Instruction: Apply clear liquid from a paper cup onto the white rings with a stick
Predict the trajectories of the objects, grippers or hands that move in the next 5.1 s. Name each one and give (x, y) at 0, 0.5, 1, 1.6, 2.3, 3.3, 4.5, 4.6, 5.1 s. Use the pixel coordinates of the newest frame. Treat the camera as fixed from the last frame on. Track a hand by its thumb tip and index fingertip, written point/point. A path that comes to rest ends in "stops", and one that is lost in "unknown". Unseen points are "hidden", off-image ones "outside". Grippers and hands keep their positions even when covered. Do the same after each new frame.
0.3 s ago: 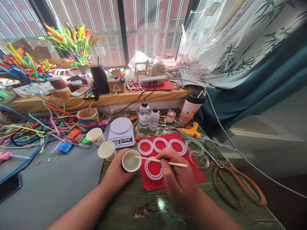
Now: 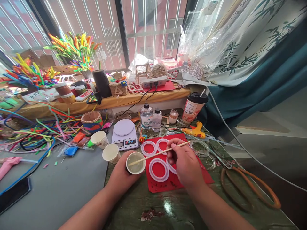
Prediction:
wooden stick: (159, 153) (169, 149) (160, 154) (174, 150) (164, 151) (170, 155) (173, 154) (169, 159) (165, 152)
right hand: (168, 144)/(168, 147) (180, 142)/(179, 145) (167, 145)/(166, 149) (184, 144)/(183, 146) (176, 143)/(174, 145) (180, 149)/(177, 150) (183, 149)/(180, 151) (175, 155)/(172, 157) (176, 144)/(175, 146)

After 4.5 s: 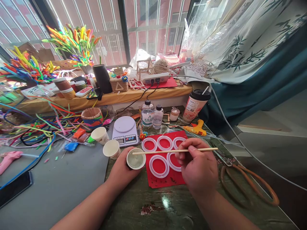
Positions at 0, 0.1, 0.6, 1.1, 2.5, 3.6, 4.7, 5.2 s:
wooden stick: (175, 151) (170, 155) (166, 149) (177, 151) (164, 162) (163, 161) (165, 160) (166, 158)
right hand: (184, 146)/(182, 148) (176, 152)/(173, 153) (177, 141)/(177, 142) (185, 147)/(185, 146) (166, 160)/(158, 163) (165, 157)/(157, 160) (166, 158)/(155, 158) (166, 156)/(156, 154)

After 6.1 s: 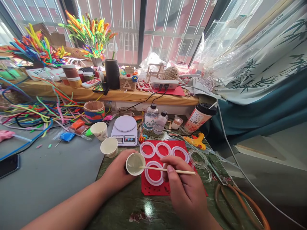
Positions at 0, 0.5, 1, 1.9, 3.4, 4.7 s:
right hand: (167, 165)/(157, 161) (167, 165)/(158, 159) (166, 166)/(156, 164) (169, 164)/(156, 171) (173, 163)/(162, 176) (172, 165)/(162, 177)

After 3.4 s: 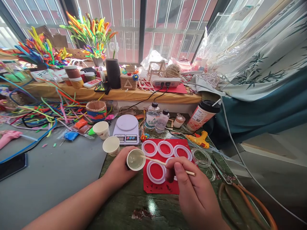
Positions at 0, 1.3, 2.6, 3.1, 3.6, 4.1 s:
wooden stick: (166, 165) (164, 167) (162, 171) (166, 165) (162, 169) (163, 171)

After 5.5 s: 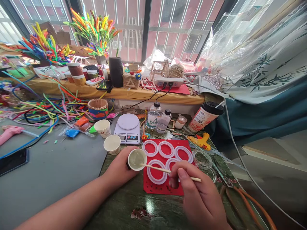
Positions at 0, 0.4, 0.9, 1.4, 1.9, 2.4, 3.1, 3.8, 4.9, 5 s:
wooden stick: (170, 172) (168, 172) (169, 167) (170, 168) (166, 172) (167, 168) (166, 170) (166, 171) (168, 168) (164, 168)

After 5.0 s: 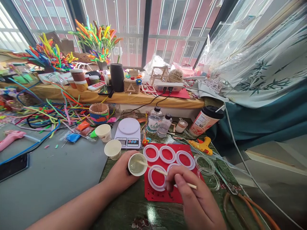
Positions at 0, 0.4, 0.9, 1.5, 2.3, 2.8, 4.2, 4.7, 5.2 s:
wooden stick: (166, 174) (171, 173) (167, 176) (170, 173) (171, 176) (170, 176) (166, 175) (165, 178) (166, 181)

